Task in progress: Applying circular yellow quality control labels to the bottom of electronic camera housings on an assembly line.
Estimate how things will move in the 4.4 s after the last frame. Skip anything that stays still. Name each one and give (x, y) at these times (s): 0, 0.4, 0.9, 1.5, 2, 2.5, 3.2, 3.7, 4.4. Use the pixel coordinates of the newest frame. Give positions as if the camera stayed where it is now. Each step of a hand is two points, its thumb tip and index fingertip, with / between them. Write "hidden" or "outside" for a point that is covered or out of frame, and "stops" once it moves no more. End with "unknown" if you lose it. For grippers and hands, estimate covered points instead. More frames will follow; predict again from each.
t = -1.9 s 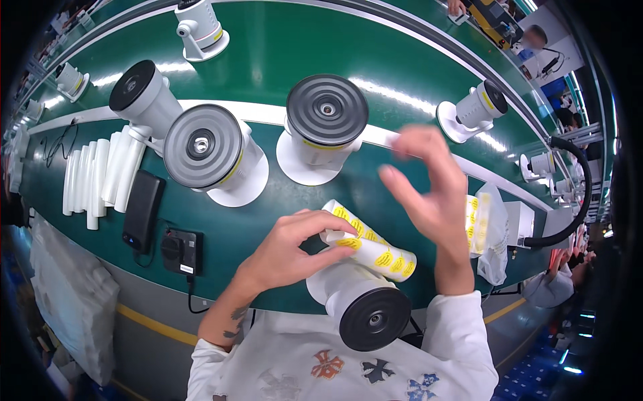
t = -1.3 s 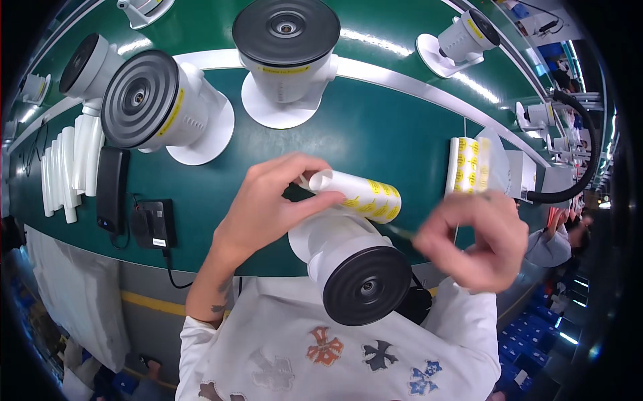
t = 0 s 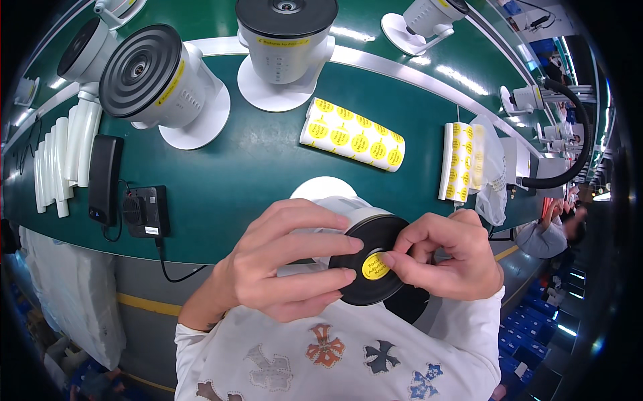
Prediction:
white camera housing with black disc: (352, 239) (352, 238) (354, 237) (353, 234) (403, 225) (398, 258) (377, 179) (457, 12) outside
white camera housing with black disc: (422, 20) (422, 20) (422, 20) (422, 20) (422, 20) (422, 20) (422, 20) (422, 20) outside
curled sheet of yellow labels: (353, 135) (353, 135) (353, 135) (353, 135) (353, 135) (353, 135) (353, 135) (361, 128) (363, 149)
round yellow label: (376, 266) (377, 264) (379, 262) (389, 249) (499, 233) (495, 277) hidden hidden hidden
left hand: (336, 286)/(347, 275) (331, 286)/(352, 280) (347, 293)/(363, 275) (368, 301)/(384, 262) (315, 285)/(270, 143) (294, 177)/(361, 181) (323, 109)/(347, 135) (354, 172)/(369, 133) (344, 172)/(350, 140)

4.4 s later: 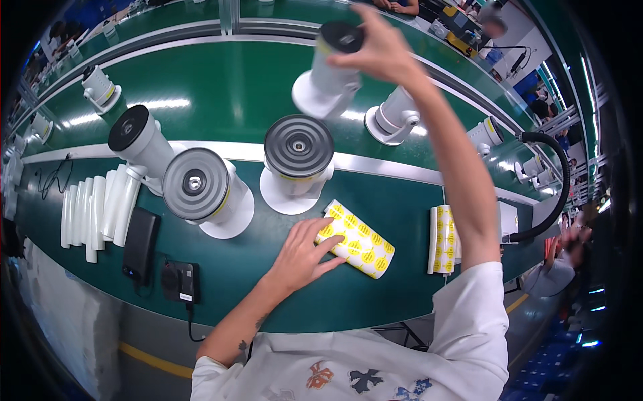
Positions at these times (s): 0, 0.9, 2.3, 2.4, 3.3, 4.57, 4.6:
white camera housing with black disc: (330, 70) (339, 300) (330, 301) (330, 301) (330, 299) (371, 281) (371, 282)
curled sheet of yellow labels: (355, 239) (362, 225) (342, 227) stops
round yellow label: hidden hidden (342, 322) (343, 318) (344, 314) (445, 273) (446, 274)
left hand: (339, 259)/(342, 237) (337, 236)/(344, 210) (308, 256)/(299, 234) (305, 279)/(299, 260) (325, 333)/(334, 324) (310, 317)/(308, 236) (304, 310)/(312, 234)
right hand: (331, 61)/(349, 5) (370, 338)/(347, 296) (358, 328)/(364, 320) (357, 319)/(366, 313) (356, 314)/(365, 310) (404, 288)/(391, 246) (424, 282)/(400, 242)

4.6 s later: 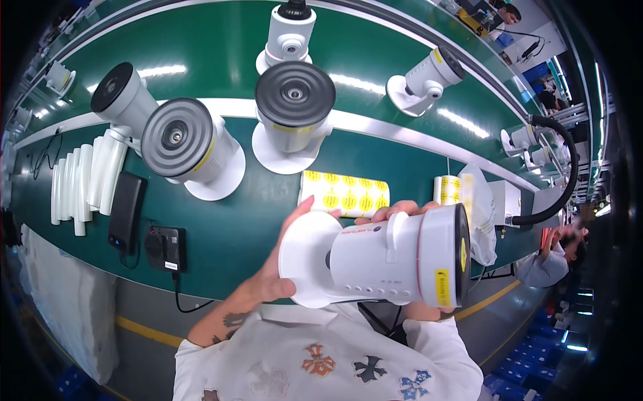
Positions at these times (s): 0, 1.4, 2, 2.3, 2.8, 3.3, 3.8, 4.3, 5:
white camera housing with black disc: (377, 257) (488, 129) (425, 86) stops
white camera housing with black disc: (425, 80) (425, 80) (406, 54) (431, 71) (364, 277) (356, 281) stops
curled sheet of yellow labels: (345, 193) (357, 195) (359, 203) (338, 199) (348, 193) (368, 190) (374, 196) (331, 216) (359, 202)
left hand: (298, 286)/(311, 198) (358, 228)/(348, 172) (352, 221)/(355, 191) (324, 213)/(316, 179) (329, 204)/(327, 175) (345, 202)/(347, 172) (371, 202)/(379, 181) (361, 220)/(365, 194) (340, 262)/(350, 241)
right hand: (441, 261)/(414, 211) (500, 144)/(504, 101) (419, 52)/(421, 11) (455, 83)/(463, 15) (384, 316)/(367, 268) (387, 312)/(383, 245) (400, 201)/(401, 189) (408, 218)/(417, 211) (386, 281)/(393, 277)

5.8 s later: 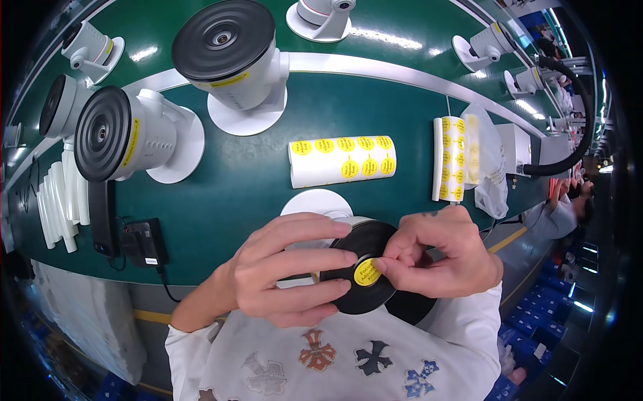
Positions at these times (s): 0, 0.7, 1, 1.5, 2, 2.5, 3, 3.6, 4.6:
white camera housing with black disc: (342, 253) (342, 251) (346, 248) (349, 249) (382, 238) (391, 255) (363, 244) (397, 184) outside
round yellow label: (368, 272) (366, 265) (376, 259) (374, 263) (444, 246) (488, 254) (338, 229) hidden hidden
left hand: (334, 307)/(341, 283) (348, 315)/(356, 284) (362, 309)/(378, 271) (367, 301)/(367, 266) (305, 266)/(297, 161) (262, 221)/(317, 164) (318, 201)/(335, 177) (283, 148)/(324, 106) (311, 182)/(306, 134)
right hand: (382, 265)/(397, 259) (386, 256)/(392, 226) (387, 224)/(390, 179) (410, 278)/(363, 189) (375, 217)/(383, 198) (452, 287)/(414, 169) (366, 278)/(382, 222) (454, 208)/(435, 130) outside

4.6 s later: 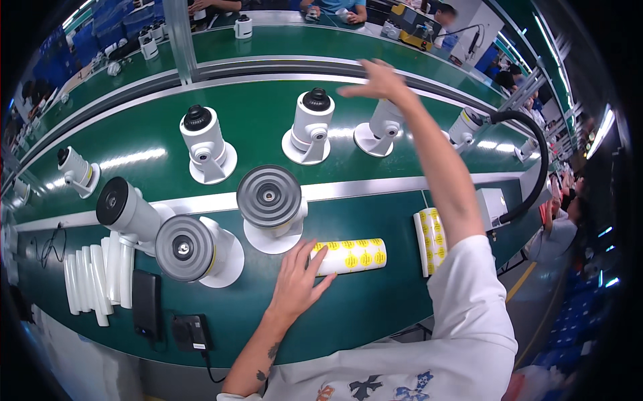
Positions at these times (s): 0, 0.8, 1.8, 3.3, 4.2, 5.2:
white camera housing with black disc: (382, 125) (371, 315) (352, 306) (352, 306) (350, 304) (368, 292)
curled sheet of yellow labels: (347, 257) (338, 254) (339, 263) (326, 253) stops
round yellow label: hidden hidden (351, 265) (361, 309) (364, 306) (397, 294)
left hand: (331, 277)/(325, 250) (323, 269)/(310, 244) (331, 267)/(325, 253) (308, 279)/(302, 269) (358, 333)/(359, 316) (327, 319)/(302, 273)
right hand: (343, 98)/(367, 63) (409, 332)/(370, 309) (359, 263)/(359, 253) (371, 306)/(379, 302) (373, 306)/(380, 299) (374, 297)/(359, 264)

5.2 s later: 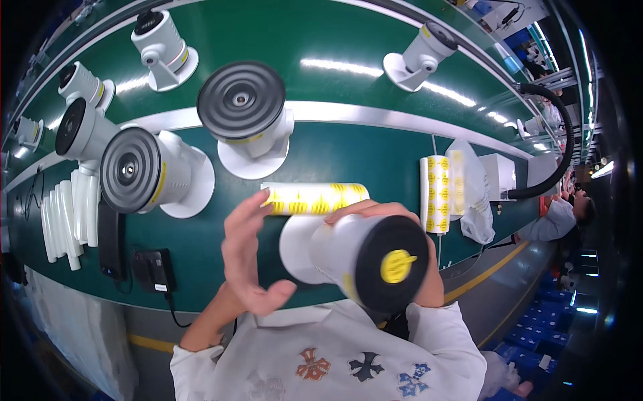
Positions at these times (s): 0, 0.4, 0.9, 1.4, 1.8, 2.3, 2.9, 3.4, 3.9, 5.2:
white camera housing with black disc: (357, 256) (378, 267) (351, 266) (363, 237) (338, 12) (221, 43) stops
white camera housing with black disc: (421, 56) (421, 56) (421, 56) (421, 56) (421, 56) (421, 56) (436, 118) (338, 279) (350, 284) (350, 284)
curled sheet of yellow labels: (314, 198) (314, 198) (314, 198) (314, 198) (318, 192) (310, 187) (296, 183) (320, 181) (333, 197) (306, 211)
round yellow label: (397, 266) (469, 247) (334, 249) hidden hidden hidden hidden hidden hidden hidden
left hand: (296, 291)/(265, 218) (269, 254)/(318, 200) (306, 238)/(319, 216) (297, 199)/(317, 176) (305, 220)/(304, 204) (292, 208)/(276, 177) (288, 216)/(273, 191) (294, 214)/(298, 196) (318, 240)/(335, 228) (321, 282)/(319, 260)
right hand: (365, 265)/(350, 214) (449, 325)/(405, 178) (365, 300)/(346, 250) (402, 267)/(392, 187) (357, 25)/outside outside (470, 146)/(464, 63) (356, 311)/(334, 282) (376, 239)/(368, 218) (377, 297)/(384, 293)

